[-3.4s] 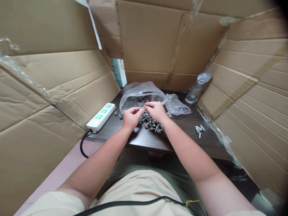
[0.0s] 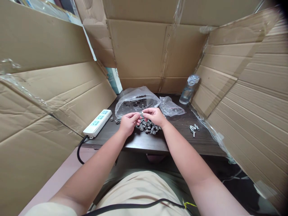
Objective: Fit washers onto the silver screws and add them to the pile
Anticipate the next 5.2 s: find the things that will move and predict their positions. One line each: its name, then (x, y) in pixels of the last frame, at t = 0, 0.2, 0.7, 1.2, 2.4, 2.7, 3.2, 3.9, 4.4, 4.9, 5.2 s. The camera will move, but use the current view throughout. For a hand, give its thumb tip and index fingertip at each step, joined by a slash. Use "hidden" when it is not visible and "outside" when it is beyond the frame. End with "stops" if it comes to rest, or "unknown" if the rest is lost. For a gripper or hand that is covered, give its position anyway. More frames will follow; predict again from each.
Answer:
right hand: (142, 115)/(142, 113) (142, 113)/(144, 117) (142, 115)/(142, 112) (144, 109)/(145, 116) (142, 115)/(142, 115) (143, 111)/(146, 118) (143, 115)/(143, 114) (142, 112)/(146, 118) (142, 117)/(141, 114) (143, 111)/(143, 114) (142, 115)/(144, 117)

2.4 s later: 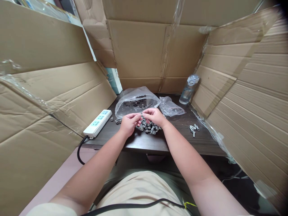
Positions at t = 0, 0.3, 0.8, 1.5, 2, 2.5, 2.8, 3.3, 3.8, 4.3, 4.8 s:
right hand: (142, 115)/(142, 115) (142, 111)/(146, 118) (143, 115)/(143, 114) (142, 112)/(146, 118) (142, 117)/(141, 114) (143, 111)/(143, 114) (142, 115)/(144, 117) (142, 116)/(141, 114) (143, 111)/(148, 118) (141, 117)/(142, 116) (142, 115)/(141, 114)

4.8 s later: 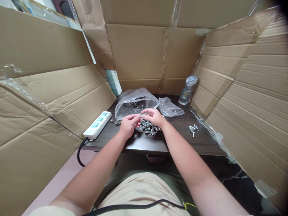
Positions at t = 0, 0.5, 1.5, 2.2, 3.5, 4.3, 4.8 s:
right hand: (141, 116)/(141, 115) (141, 116)/(143, 118) (141, 117)/(142, 118) (141, 118)/(141, 117) (142, 114)/(146, 119) stops

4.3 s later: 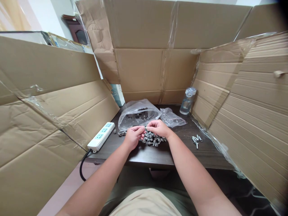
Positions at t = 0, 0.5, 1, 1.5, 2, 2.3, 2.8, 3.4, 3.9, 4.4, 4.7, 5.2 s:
silver screw: (146, 128) (146, 127) (146, 127) (145, 128) (145, 127) (145, 127) (151, 121) (153, 123) (155, 118) (156, 122) stops
small metal washer: (147, 128) (146, 127) hidden hidden hidden hidden (151, 121) (154, 123) (156, 118) (157, 121) stops
left hand: (146, 128)/(145, 129) (146, 128)/(145, 128) (146, 128)/(145, 128) (146, 128)/(146, 128) (146, 128)/(146, 128) (145, 128)/(145, 128) (152, 122)/(151, 122) (154, 123)/(155, 124) (156, 118)/(159, 115) (156, 120)/(158, 118) stops
right hand: (146, 129)/(148, 130) (146, 128)/(147, 130) (146, 126)/(148, 130) (146, 129)/(146, 130) (146, 125)/(150, 131) (145, 128)/(145, 131) (151, 122)/(150, 125) (156, 125)/(154, 127) (157, 119)/(154, 121) (157, 122)/(156, 126) (159, 124)/(157, 120) (160, 125)/(158, 122)

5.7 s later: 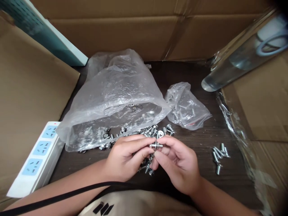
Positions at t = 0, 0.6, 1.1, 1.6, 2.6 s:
silver screw: (156, 145) (154, 147) (155, 148) (156, 151) (155, 151)
small metal washer: (157, 145) (156, 145) (156, 148) (158, 151) (157, 151)
left hand: (152, 149)/(160, 141) (149, 149)/(159, 146) (151, 151)/(160, 146) (151, 155)/(165, 149) (150, 155)/(163, 149)
right hand: (158, 154)/(158, 144) (156, 146)/(156, 151) (158, 154)/(157, 146) (160, 147)/(158, 163) (158, 148)/(154, 154)

